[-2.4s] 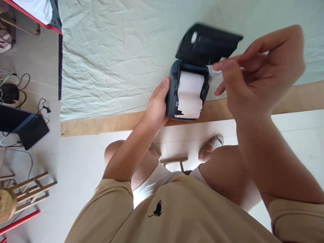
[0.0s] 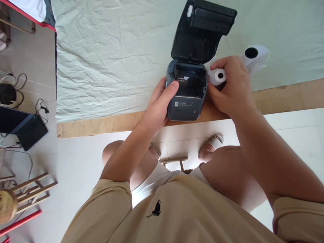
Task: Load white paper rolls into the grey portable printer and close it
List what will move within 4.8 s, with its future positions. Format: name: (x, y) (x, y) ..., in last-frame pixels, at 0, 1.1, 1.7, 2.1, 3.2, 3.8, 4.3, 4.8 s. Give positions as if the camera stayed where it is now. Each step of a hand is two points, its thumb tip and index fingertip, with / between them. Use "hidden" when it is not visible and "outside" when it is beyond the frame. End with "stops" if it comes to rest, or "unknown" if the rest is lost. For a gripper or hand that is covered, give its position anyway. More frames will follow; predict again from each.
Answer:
thick paper roll with small core: (217, 77) (232, 58) (185, 93) (189, 93) (190, 108) (187, 104) (187, 92) (188, 90)
left hand: (175, 78)/(181, 82) (176, 76)/(181, 83) (180, 77)/(180, 86) (190, 97)/(179, 82) (182, 77)/(183, 83) (157, 69)/(175, 79) (162, 73)/(175, 79) (172, 75)/(182, 85)
right hand: (205, 88)/(209, 70) (208, 83)/(236, 36) (187, 109)/(193, 108) (212, 81)/(222, 43) (192, 95)/(194, 64) (197, 94)/(200, 60) (198, 82)/(209, 59) (195, 80)/(195, 78)

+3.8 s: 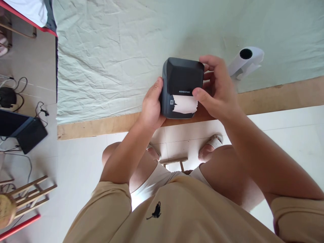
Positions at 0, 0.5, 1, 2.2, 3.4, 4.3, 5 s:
thin paper roll with wide black core: (242, 61) (242, 61) (242, 61) (242, 61) (189, 80) (186, 107) (185, 106)
thick paper roll with small core: (185, 104) (185, 92) (186, 91) (217, 71) hidden (214, 70) (214, 70)
left hand: (155, 70)/(173, 80) (160, 75)/(173, 80) (170, 76)/(180, 86) (166, 78)/(176, 86) (168, 77)/(178, 83) (188, 94)/(175, 77) (160, 70)/(179, 77)
right hand: (194, 94)/(197, 62) (195, 82)/(206, 61) (192, 81)/(193, 79) (202, 81)/(210, 66) (194, 81)/(192, 85) (229, 67)/(223, 86) (190, 91)/(208, 101)

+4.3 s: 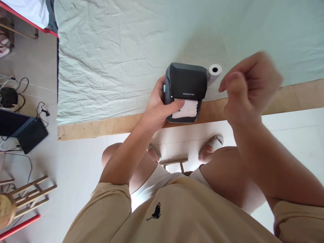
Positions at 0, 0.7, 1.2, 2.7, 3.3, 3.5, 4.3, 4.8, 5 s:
thin paper roll with wide black core: (186, 109) (185, 107) (183, 110) hidden (252, 65) stops
thick paper roll with small core: (213, 74) (213, 74) (213, 74) (213, 74) (213, 74) (213, 74) (194, 76) (189, 83) (187, 88)
left hand: (188, 97)/(175, 79) (160, 72)/(179, 79) (158, 80)/(173, 87) (164, 70)/(178, 85) (159, 69)/(180, 84) (160, 69)/(180, 83) (170, 75)/(180, 86) (167, 77)/(178, 89) (165, 74)/(178, 89)
right hand: (229, 70)/(223, 88) (190, 92)/(208, 103) (189, 99)/(211, 92) unknown

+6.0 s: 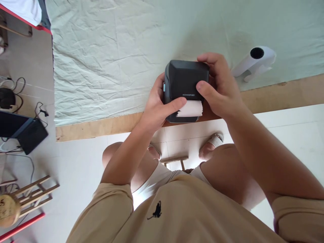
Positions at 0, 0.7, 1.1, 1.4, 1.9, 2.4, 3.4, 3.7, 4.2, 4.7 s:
thin paper roll with wide black core: (252, 61) (252, 61) (252, 61) (252, 61) (252, 61) (252, 61) (252, 60) (271, 31) (189, 80) (185, 87)
thick paper roll with small core: (190, 109) (189, 105) (184, 105) (185, 84) (188, 91) (225, 66) (217, 68) stops
left hand: (185, 97)/(176, 77) (158, 68)/(177, 77) (157, 72)/(172, 79) (155, 69)/(173, 78) (151, 65)/(178, 80) (154, 69)/(175, 75) (158, 76)/(174, 78) (160, 75)/(177, 78) (169, 76)/(177, 86) (187, 88)/(176, 78)

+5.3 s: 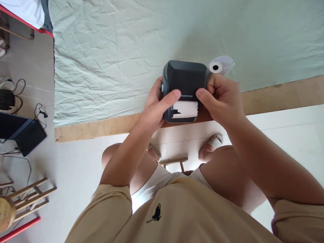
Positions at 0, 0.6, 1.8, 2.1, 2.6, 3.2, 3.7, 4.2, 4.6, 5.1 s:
thin paper roll with wide black core: (185, 109) (184, 108) (285, 30) (283, 42) (254, 58) (261, 56) stops
thick paper roll with small core: (215, 68) (215, 68) (215, 68) (215, 68) (215, 68) (216, 70) (213, 72) (213, 75) (216, 74) (215, 75)
left hand: (180, 79)/(177, 81) (158, 70)/(176, 79) (161, 74)/(176, 84) (159, 77)/(175, 81) (158, 77)/(175, 81) (159, 77)/(173, 81) (161, 79)/(174, 82) (161, 81)/(175, 82) (160, 81)/(175, 80) (161, 84)/(174, 81)
right hand: (193, 94)/(208, 98) (195, 95)/(202, 93) (275, 32)/(271, 21) (251, 54)/(271, 45) (245, 77)/(257, 38) (205, 82)/(209, 61) (205, 86)/(205, 66) (206, 82)/(205, 70) (210, 85)/(212, 59) (211, 84)/(206, 66)

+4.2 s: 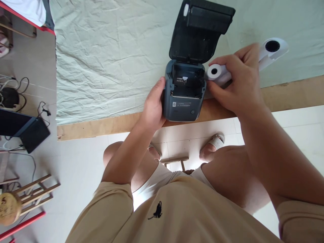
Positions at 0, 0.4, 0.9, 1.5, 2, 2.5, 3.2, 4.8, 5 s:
thick paper roll with small core: (216, 73) (220, 72) (219, 73) (233, 58) (192, 75) (193, 83) (188, 94) (187, 107) (189, 111)
left hand: (163, 79)/(177, 80) (161, 79)/(177, 79) (162, 82)/(176, 79) (151, 67)/(178, 81) (177, 80)/(179, 82) (173, 78)/(180, 82) (186, 98)/(176, 76) (179, 89)/(176, 77) (181, 85)/(183, 80)
right hand: (208, 81)/(208, 68) (213, 83)/(216, 56) (214, 83)/(209, 64) (222, 68)/(238, 47) (193, 82)/(190, 79) (195, 81)/(192, 87) (217, 71)/(228, 17) (190, 98)/(189, 70) (193, 94)/(191, 67)

